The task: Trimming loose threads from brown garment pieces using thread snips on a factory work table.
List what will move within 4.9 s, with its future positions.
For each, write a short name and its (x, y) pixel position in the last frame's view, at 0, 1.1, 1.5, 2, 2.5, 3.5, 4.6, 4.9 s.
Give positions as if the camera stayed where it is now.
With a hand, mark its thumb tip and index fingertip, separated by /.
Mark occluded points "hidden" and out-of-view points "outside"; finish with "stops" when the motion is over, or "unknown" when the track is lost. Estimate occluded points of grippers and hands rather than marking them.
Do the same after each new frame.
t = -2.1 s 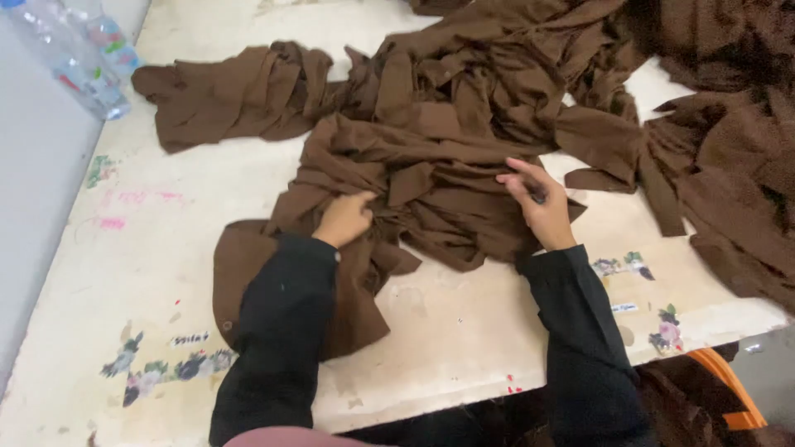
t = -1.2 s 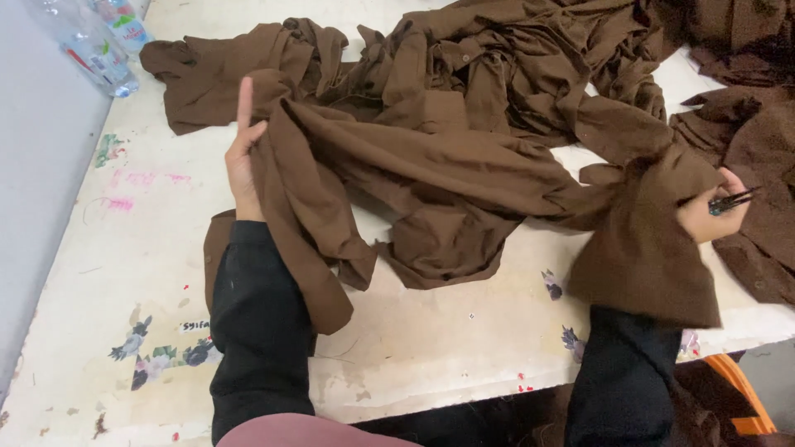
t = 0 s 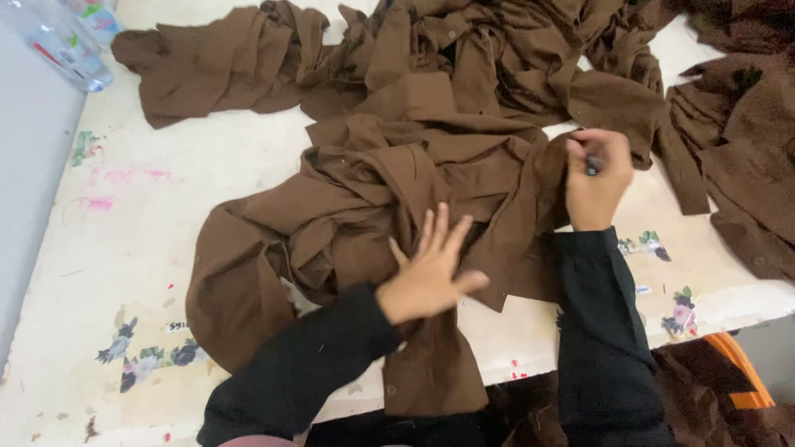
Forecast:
brown shirt: (391, 211) (373, 183) (375, 181) (385, 203) (317, 207) (325, 176) (309, 192) (307, 184)
black and teal thread snips: (593, 165) (553, 176) (525, 202) (578, 319) (620, 235) (475, 159) (477, 264) (417, 266)
left hand: (490, 279)/(470, 218) (489, 236)/(468, 225) (456, 199)/(472, 193) (474, 279)/(473, 305) (373, 231)/(375, 221) (300, 191)/(276, 147) (399, 230)/(400, 227) (371, 269)/(392, 205)
right hand: (573, 139)/(581, 135) (535, 157)/(538, 157) (506, 179)/(508, 183) (567, 303)/(528, 257) (547, 193)/(528, 218) (427, 145)/(444, 146) (403, 228)/(406, 206) (368, 262)/(388, 190)

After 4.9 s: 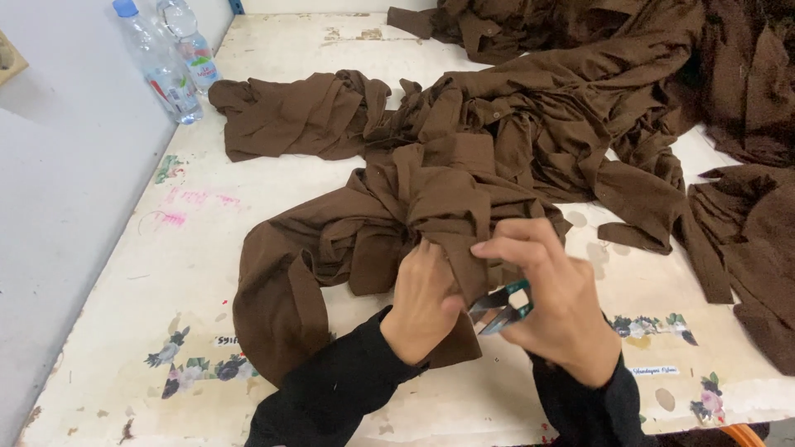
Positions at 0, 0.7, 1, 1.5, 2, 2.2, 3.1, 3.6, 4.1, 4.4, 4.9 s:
black and teal thread snips: (502, 308) (629, 241) (592, 245) (551, 262) (556, 288) (544, 289) (576, 267) (518, 316) (558, 287) (551, 210) (551, 289)
left hand: (459, 306)/(463, 256) (516, 271)/(496, 239) (496, 273)/(492, 273) (487, 284)/(506, 287) (480, 279)/(491, 298) (479, 278)/(491, 299) (468, 254)/(477, 268) (447, 238)/(442, 244) (441, 230)/(445, 233) (406, 234)/(409, 228) (381, 219)/(397, 217)
right hand: (455, 300)/(486, 244) (574, 218)/(561, 240) (530, 229)/(537, 259) (522, 283)/(514, 213) (538, 319)/(530, 265) (521, 308)/(512, 262) (569, 290)/(564, 246) (465, 288)/(482, 266) (508, 276)/(500, 282) (539, 183)/(523, 195) (479, 280)/(495, 251)

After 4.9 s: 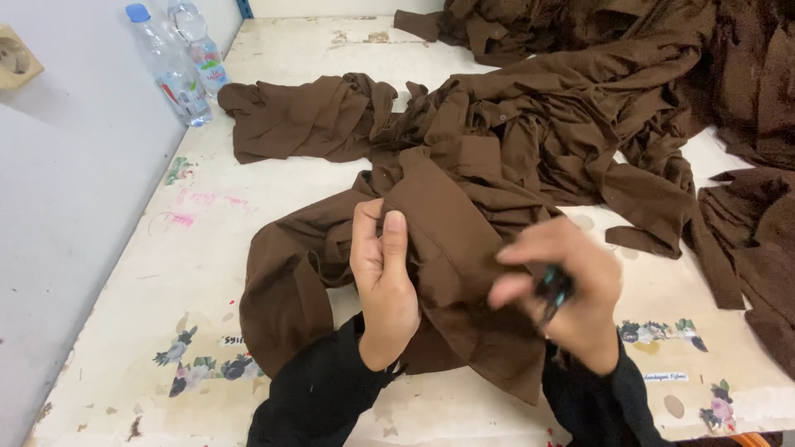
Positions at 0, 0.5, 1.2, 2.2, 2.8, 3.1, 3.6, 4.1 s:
black and teal thread snips: (554, 292) (464, 331) (510, 268) (582, 228) (575, 304) (548, 296) (545, 285) (599, 217)
left hand: (383, 220)/(399, 219) (386, 207)/(407, 210) (387, 199)/(402, 204) (479, 270)/(492, 243) (485, 273)/(490, 289) (492, 289)/(522, 269) (431, 234)/(483, 213) (404, 245)/(452, 227)
right hand: (481, 282)/(497, 253) (461, 299)/(443, 268) (451, 256)/(469, 199) (575, 179)/(574, 189) (517, 286)/(526, 253) (517, 264)/(502, 282) (496, 262)/(493, 281) (562, 186)/(544, 180)

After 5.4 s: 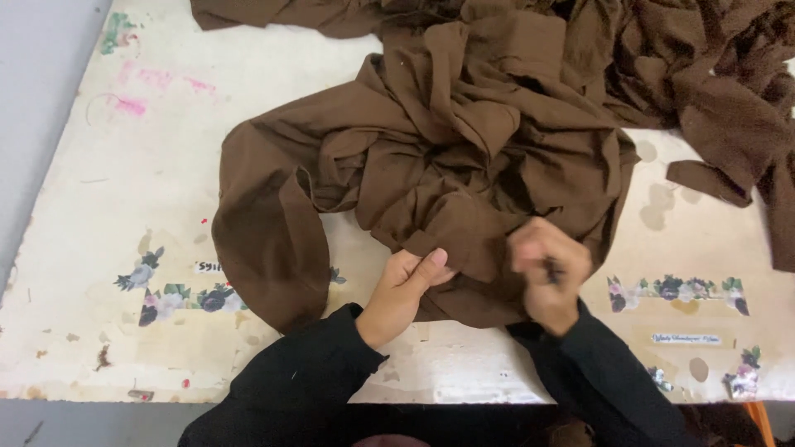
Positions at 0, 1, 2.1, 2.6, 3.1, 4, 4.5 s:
brown shirt: (422, 174) (438, 163) (435, 166) (442, 165) (442, 189) (540, 204) (536, 208)
black and teal thread snips: (553, 269) (576, 246) (539, 257) (516, 275) (520, 287) outside (770, 312)
left hand: (445, 252)/(463, 231) (449, 253)/(428, 285) (472, 289)/(478, 298) (479, 280)/(471, 285) (479, 263)/(458, 275) (652, 312)/(649, 319) (669, 337)/(621, 332)
right hand: (518, 244)/(510, 272) (532, 246)/(526, 240) (492, 253)/(483, 242) (469, 289)/(464, 258) (490, 251)/(479, 255) (757, 299)/(713, 317) (705, 309)/(756, 253)

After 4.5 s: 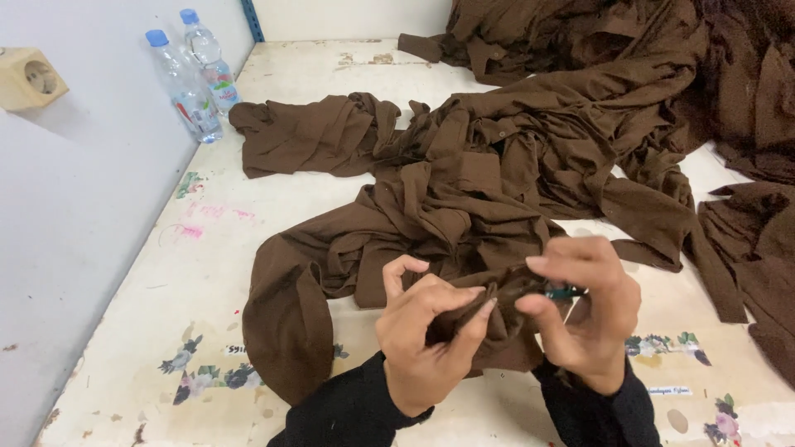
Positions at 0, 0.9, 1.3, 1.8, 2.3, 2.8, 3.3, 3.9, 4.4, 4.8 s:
black and teal thread snips: (555, 293) (550, 296) (542, 294) (534, 296) (553, 312) (576, 310) (585, 313) (547, 314) (553, 340) (614, 294)
left hand: (488, 302)/(474, 309) (491, 299)/(481, 303) (479, 294)/(481, 294) (470, 284)/(474, 296) (491, 294)/(486, 300) (493, 307)/(497, 297) (466, 299)/(491, 329) (466, 308)/(486, 333) (468, 316)/(478, 340) (449, 308)/(463, 338)
right hand: (524, 296)/(543, 263) (515, 300)/(519, 291) (516, 295)/(522, 287) (505, 306)/(517, 285) (506, 289)/(502, 291) (527, 307)/(517, 264) (540, 295)/(546, 317) (525, 321)/(527, 288) (494, 304)/(495, 298) (561, 305)/(568, 318)

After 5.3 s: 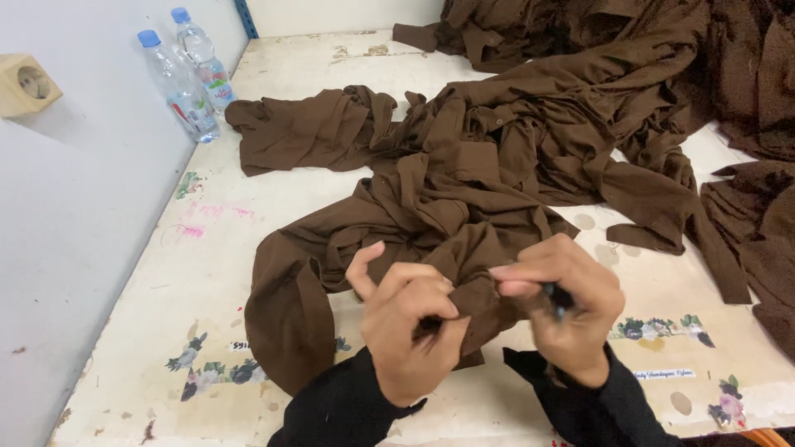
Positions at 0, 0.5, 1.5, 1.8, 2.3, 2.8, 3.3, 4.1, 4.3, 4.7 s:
brown shirt: (412, 242) (409, 238) (390, 250) (399, 255) (400, 254) (405, 254) (401, 241) (422, 250) stops
black and teal thread snips: (555, 298) (568, 323) (503, 361) (456, 299) (443, 299) (472, 356) (502, 240) (598, 206) (567, 198) (586, 210)
left hand: (452, 296)/(447, 315) (451, 264)/(417, 277) (407, 223)/(380, 232) (407, 226)/(380, 236) (412, 227)/(385, 238) (419, 227)/(393, 239) (376, 260)/(414, 295) (445, 253)/(474, 231) (453, 262)/(485, 251) (466, 298)/(440, 291)
right hand: (506, 278)/(499, 278) (512, 319)/(522, 301) (481, 392)/(478, 343) (440, 318)/(445, 288) (434, 306)/(440, 290) (444, 368)/(433, 347) (473, 230)/(472, 248) (592, 202)/(570, 174) (580, 204)/(557, 183) (594, 255)/(575, 242)

